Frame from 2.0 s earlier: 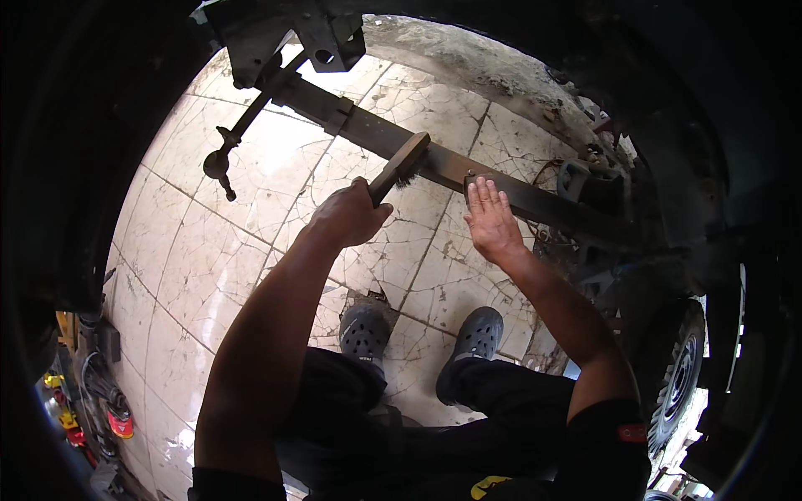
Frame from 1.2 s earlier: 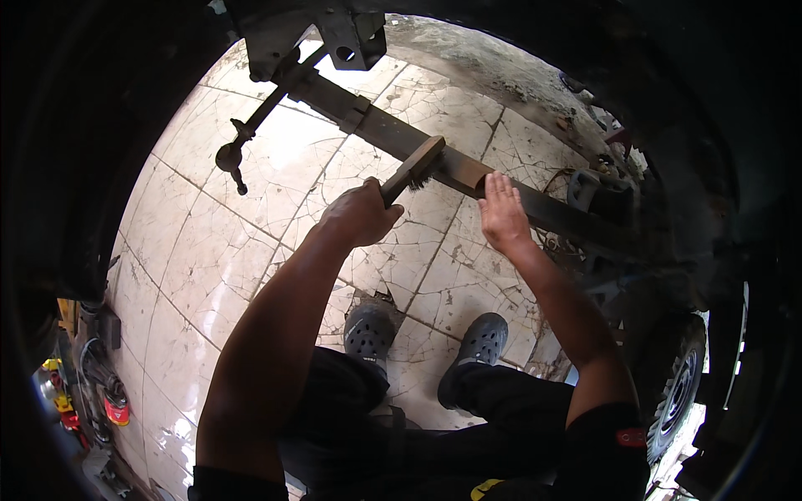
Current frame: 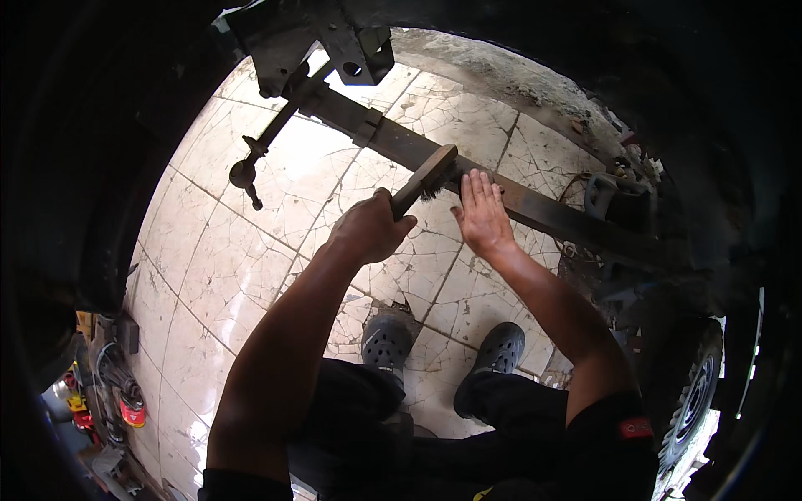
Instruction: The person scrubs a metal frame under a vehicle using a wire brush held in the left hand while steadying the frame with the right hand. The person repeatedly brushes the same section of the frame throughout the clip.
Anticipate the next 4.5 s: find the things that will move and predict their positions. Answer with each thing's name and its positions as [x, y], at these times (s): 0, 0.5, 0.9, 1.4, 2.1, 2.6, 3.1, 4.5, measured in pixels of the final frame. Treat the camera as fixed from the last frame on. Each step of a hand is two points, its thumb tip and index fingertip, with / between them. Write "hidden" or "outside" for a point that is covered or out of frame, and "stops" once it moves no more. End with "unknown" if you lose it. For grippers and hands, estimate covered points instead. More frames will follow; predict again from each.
wooden-handled wire brush: [424, 179] [414, 176] [416, 176] [396, 160] stops
small piece of sandpaper: [472, 185] [478, 177] [479, 173] [461, 191] [458, 182] [468, 181] [483, 174] [503, 163]
left hand: [411, 220]/[385, 213] [404, 220]/[379, 213] [405, 217]/[379, 213] [392, 205]/[360, 196] [387, 203]/[358, 204] stops
right hand: [452, 209]/[466, 174] [454, 194]/[471, 163] [456, 189]/[475, 162] [443, 203]/[460, 173] [444, 198]/[458, 169] [447, 193]/[462, 167] [463, 185]/[477, 161] [487, 184]/[496, 158]

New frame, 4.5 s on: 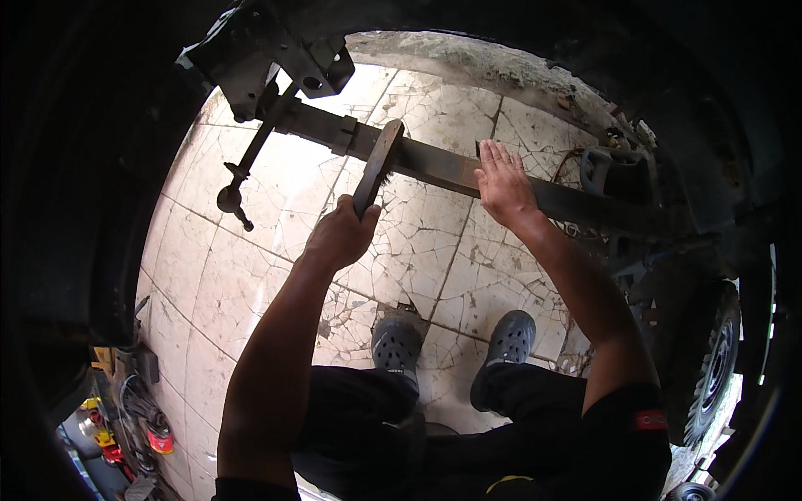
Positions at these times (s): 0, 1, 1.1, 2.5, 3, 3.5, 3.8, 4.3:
small piece of sandpaper: [490, 153] [467, 184] [476, 178] [482, 168] [500, 161] [479, 166] [484, 167] [507, 171]
right hand: [475, 176]/[482, 148] [465, 198]/[470, 171] [467, 197]/[472, 170] [467, 183]/[474, 162] [484, 165]/[493, 154] [472, 177]/[476, 157] [474, 179]/[476, 161] [493, 175]/[500, 160]

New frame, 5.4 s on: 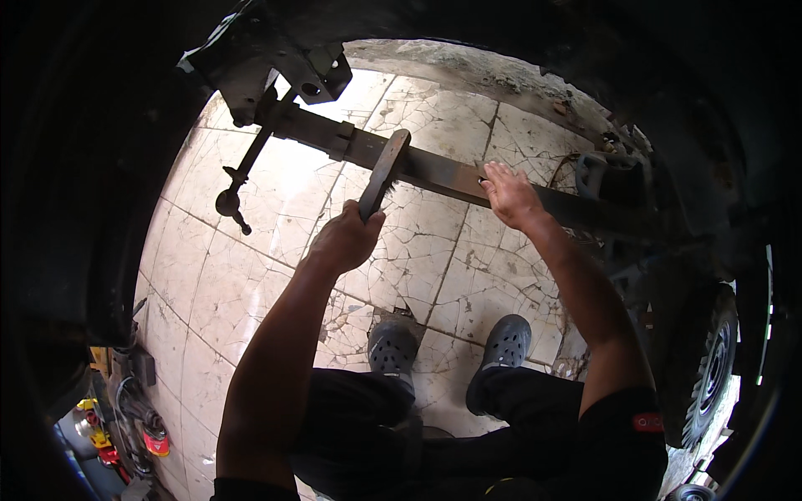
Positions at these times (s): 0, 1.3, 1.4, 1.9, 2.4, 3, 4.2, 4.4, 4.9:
small piece of sandpaper: [491, 173] [496, 171] [497, 172] [501, 172] [486, 171] [481, 172] [447, 190] [463, 189] [492, 184]
right hand: [485, 183]/[488, 168] [486, 183]/[491, 166] [487, 183]/[493, 166] [489, 184]/[495, 165] [483, 189]/[485, 167] [478, 194]/[481, 170] [455, 208]/[451, 183] [476, 194]/[473, 169] [486, 200]/[482, 172]

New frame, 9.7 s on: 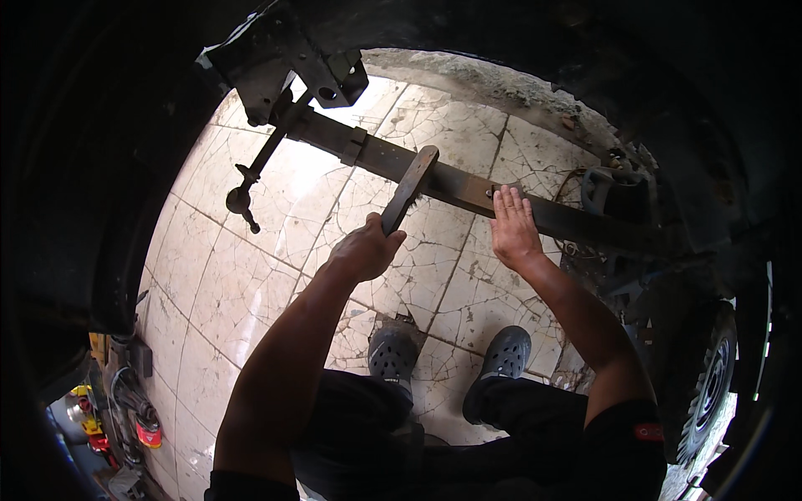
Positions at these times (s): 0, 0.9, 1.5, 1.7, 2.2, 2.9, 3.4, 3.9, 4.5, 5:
small piece of sandpaper: [508, 197] [504, 201] [500, 206] [529, 194] [511, 201] [525, 198] [512, 202] [513, 201] [481, 187] [498, 180]
right hand: [491, 222]/[499, 192] [492, 220]/[498, 193] [491, 229]/[497, 201] [513, 214]/[522, 190] [503, 225]/[510, 197] [512, 220]/[519, 191] [496, 228]/[504, 200] [504, 222]/[506, 195] [474, 205]/[477, 182] [478, 185]/[489, 169]

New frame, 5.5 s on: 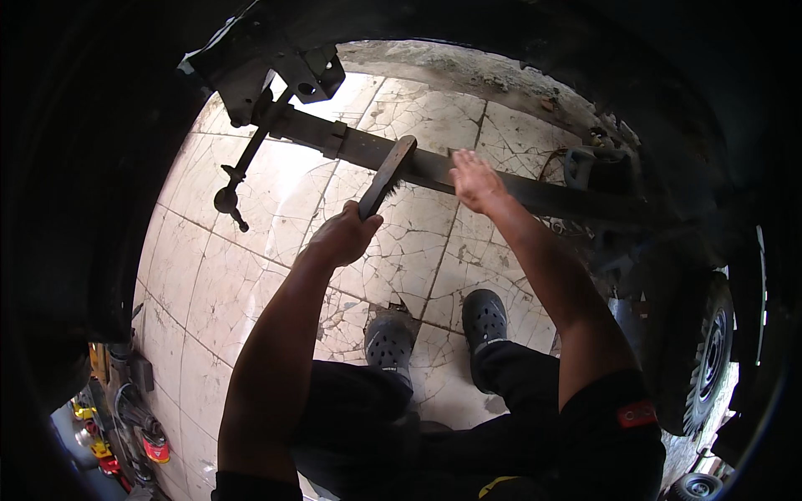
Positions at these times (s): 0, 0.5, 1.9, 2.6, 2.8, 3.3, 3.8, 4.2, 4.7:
wooden-handled wire brush: [387, 177] [382, 178] [366, 171] [358, 167] [385, 178] [348, 162] [390, 187] [390, 184] [360, 168]
small piece of sandpaper: [462, 160] [480, 168] [489, 169] [492, 168] [471, 163] [479, 161] [453, 160] [448, 158] [482, 160]
left hand: [376, 219]/[354, 220] [374, 218]/[351, 223] [366, 218]/[343, 216] [366, 219]/[343, 219] [370, 222]/[346, 220] [351, 212]/[332, 211] [369, 227]/[347, 220] [368, 225]/[346, 218] [358, 215]/[336, 214]
right hand: [452, 169]/[459, 153] [441, 173]/[451, 156] [477, 176]/[480, 169] [480, 177]/[478, 159] [471, 176]/[469, 162] [471, 180]/[469, 159] [454, 182]/[451, 163] [452, 181]/[449, 162] [470, 177]/[466, 159]

